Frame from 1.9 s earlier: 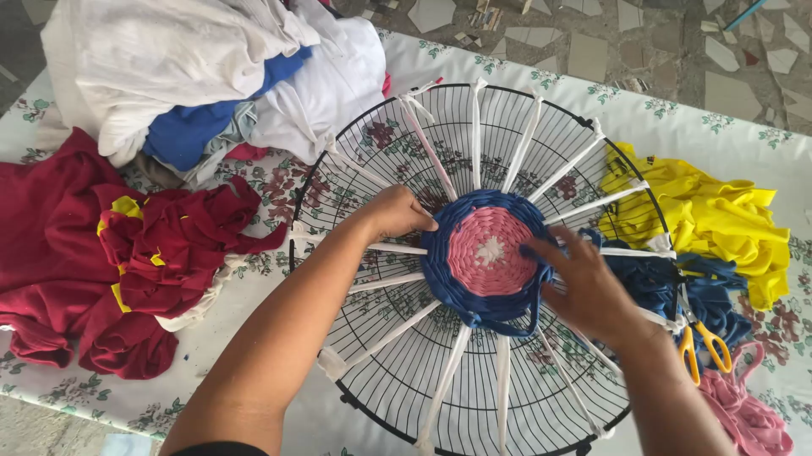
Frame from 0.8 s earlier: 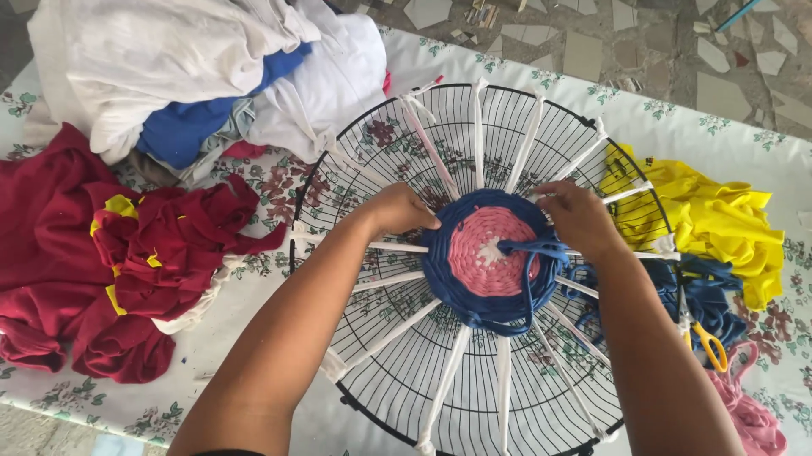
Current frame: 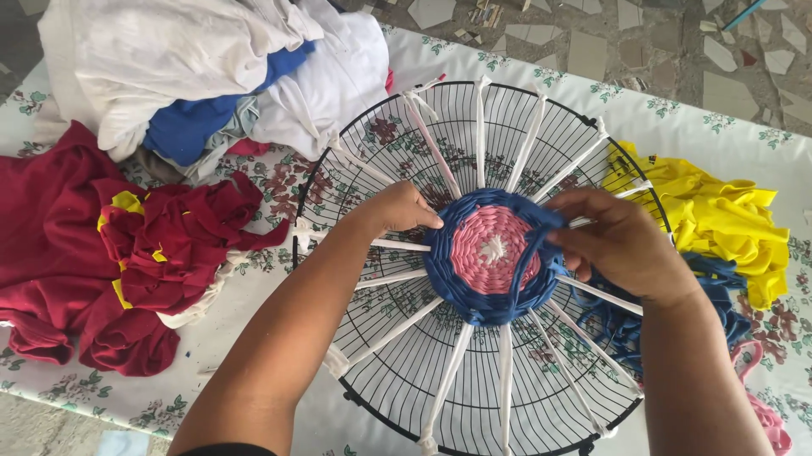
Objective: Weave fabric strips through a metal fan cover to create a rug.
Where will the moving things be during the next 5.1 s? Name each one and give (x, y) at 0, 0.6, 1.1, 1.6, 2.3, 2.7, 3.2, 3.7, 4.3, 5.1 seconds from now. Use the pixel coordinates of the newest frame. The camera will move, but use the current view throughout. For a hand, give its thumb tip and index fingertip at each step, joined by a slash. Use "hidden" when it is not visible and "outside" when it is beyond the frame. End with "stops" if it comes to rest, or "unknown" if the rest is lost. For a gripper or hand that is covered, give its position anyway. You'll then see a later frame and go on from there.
blue fabric weaving strip: (538, 238) (439, 280) (432, 276) (594, 252) (553, 284) (514, 323) (591, 279) (591, 279) (591, 279) (531, 310)
left hand: (435, 228)/(431, 223) (434, 227)/(429, 222) (434, 229)/(429, 222) (432, 227)/(425, 222) (435, 230)/(432, 223) (436, 231)/(429, 223) (429, 237)/(420, 237) (434, 279)/(436, 292) (440, 294)/(433, 298) (453, 293)/(442, 289)
right hand: (558, 240)/(550, 210) (449, 314)/(444, 303) (421, 327)/(418, 312) (677, 249)/(660, 227) (546, 311)/(537, 299) (550, 302)/(529, 303) (501, 327)/(507, 324) (464, 295)/(473, 306) (464, 315)/(470, 311) (561, 301)/(537, 285)

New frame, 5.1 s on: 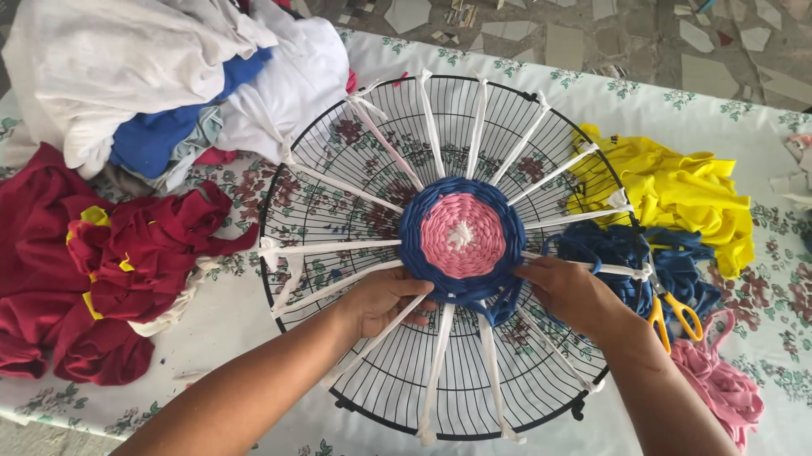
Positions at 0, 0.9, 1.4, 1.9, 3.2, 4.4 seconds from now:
blue fabric weaving strip: (505, 299) (563, 228) (463, 308) (465, 305) (549, 189) (542, 219)
left hand: (432, 287)/(421, 284) (434, 266)/(453, 289) (449, 295)/(456, 288) (457, 295)/(455, 280) (448, 294)/(448, 286) (447, 290)/(454, 279)
right hand: (538, 289)/(514, 275) (642, 195)/(633, 186) (481, 320)/(473, 311) (486, 320)/(474, 301) (534, 260)/(536, 257) (558, 188)/(546, 176)

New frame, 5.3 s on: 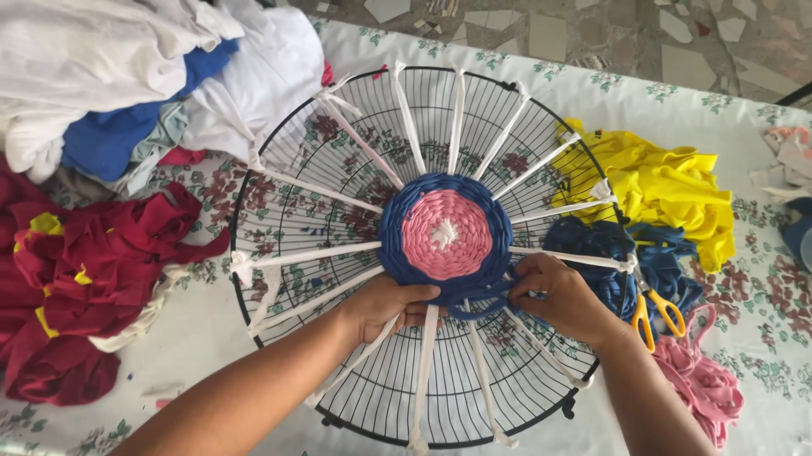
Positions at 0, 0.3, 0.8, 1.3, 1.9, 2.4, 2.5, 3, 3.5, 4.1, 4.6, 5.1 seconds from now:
blue fabric weaving strip: (488, 300) (492, 298) (534, 270) (552, 251) (499, 273) (499, 273) (499, 273) (564, 224) (516, 270) (536, 252) (535, 228) (535, 221)
left hand: (438, 291)/(437, 275) (437, 295)/(437, 280) (437, 298)/(439, 280) (434, 300)/(441, 289) (433, 296)/(435, 281) (433, 295)/(433, 281) (433, 297)/(434, 281) (428, 298)/(436, 284) (432, 295)/(432, 282) (430, 295)/(431, 281) (429, 308)/(413, 316) (491, 289)/(491, 290)
right hand: (513, 306)/(512, 298) (511, 289)/(509, 279) (555, 245)/(552, 241) (561, 221)/(560, 211) (514, 256)/(490, 241) (513, 316)/(508, 312) (523, 299)/(517, 295) (612, 190)/(607, 193) (527, 278)/(512, 264) (553, 242)/(537, 236) (548, 224)/(540, 189) (503, 274)/(504, 268)

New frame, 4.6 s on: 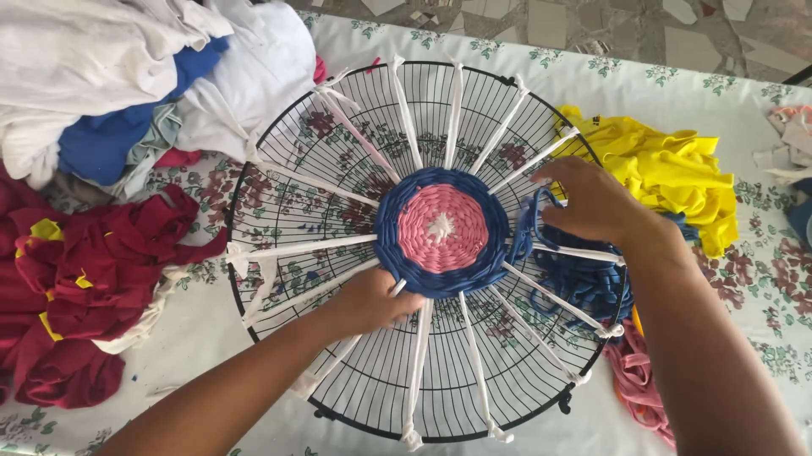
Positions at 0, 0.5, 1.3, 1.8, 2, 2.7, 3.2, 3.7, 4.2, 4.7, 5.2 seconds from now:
blue fabric weaving strip: (530, 218) (529, 211) (525, 207) (513, 221) (516, 217) (540, 198) (571, 182) (551, 170) (532, 226) (525, 200) (490, 155)
left hand: (425, 302)/(410, 310) (487, 281)/(487, 282) (485, 277)/(478, 277) (485, 282)/(490, 277) (487, 222)/(504, 167) (544, 205)/(546, 166) (514, 223)/(511, 221) (552, 167)/(560, 145) (513, 201)/(511, 212) (526, 211)/(522, 191) (476, 130)/(482, 115)
right hand: (543, 214)/(535, 179) (498, 266)/(499, 259) (523, 248)/(529, 257) (501, 222)/(516, 218) (508, 226)/(521, 218) (529, 196)/(539, 183) (616, 174)/(630, 145) (558, 180)/(570, 167) (525, 233)/(535, 217) (533, 205)/(532, 174) (548, 204)/(549, 205)

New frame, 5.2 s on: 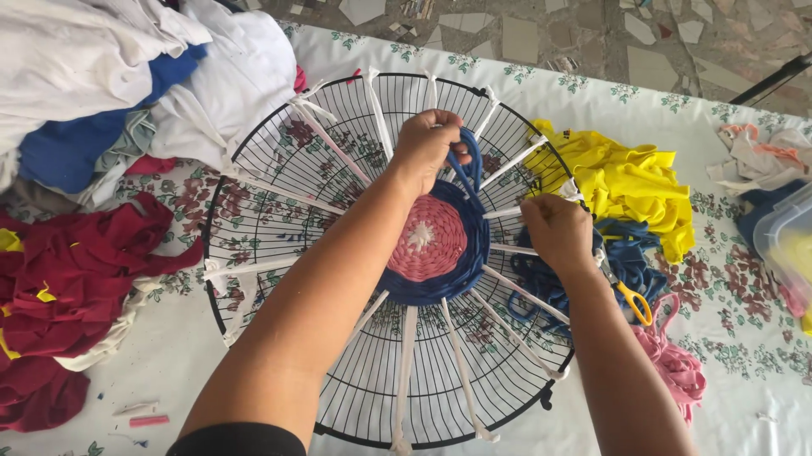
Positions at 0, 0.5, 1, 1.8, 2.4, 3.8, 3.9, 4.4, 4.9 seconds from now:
blue fabric weaving strip: (468, 158) (484, 146) (529, 123) (453, 162) (417, 126) (371, 182) (369, 179) (363, 172) (418, 135)
left hand: (455, 133)/(461, 120) (477, 131)/(498, 126) (464, 158)/(459, 147) (449, 168)/(458, 152) (405, 121)/(412, 102) (358, 183)/(360, 192) (351, 172)/(360, 185) (368, 151)/(364, 149) (403, 113)/(391, 76)
right hand: (523, 207)/(525, 208) (498, 136)/(492, 112) (571, 118)/(565, 112) (472, 167)/(493, 131) (413, 142)/(413, 110) (475, 196)/(465, 169) (466, 192)/(460, 167) (436, 169)/(443, 130) (421, 155)/(400, 114)

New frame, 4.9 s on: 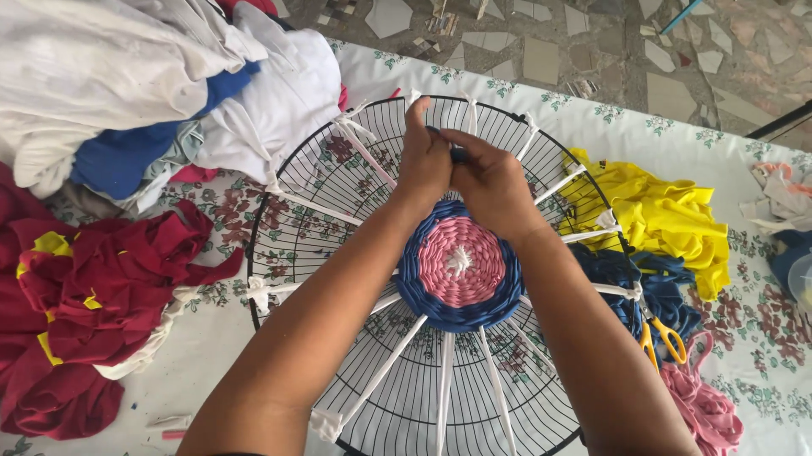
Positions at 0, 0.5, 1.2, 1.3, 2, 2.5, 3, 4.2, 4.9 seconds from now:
blue fabric weaving strip: (454, 153) (462, 124) (457, 151) (455, 151) (413, 185) (399, 180) (399, 221) (383, 235) (385, 251)
left hand: (438, 131)/(427, 94) (469, 192)/(475, 168) (418, 98)/(422, 127) (412, 115)/(420, 150) (410, 192)/(412, 175) (391, 177)/(397, 169) (396, 225)/(403, 215) (370, 254)/(372, 235) (383, 260)/(374, 252)
right hand: (458, 174)/(439, 133) (473, 127)/(469, 104) (455, 149)/(449, 138) (453, 146)/(450, 132) (426, 194)/(420, 186) (465, 159)/(456, 154) (459, 196)/(464, 198) (402, 220)/(392, 217) (403, 217)/(376, 195)

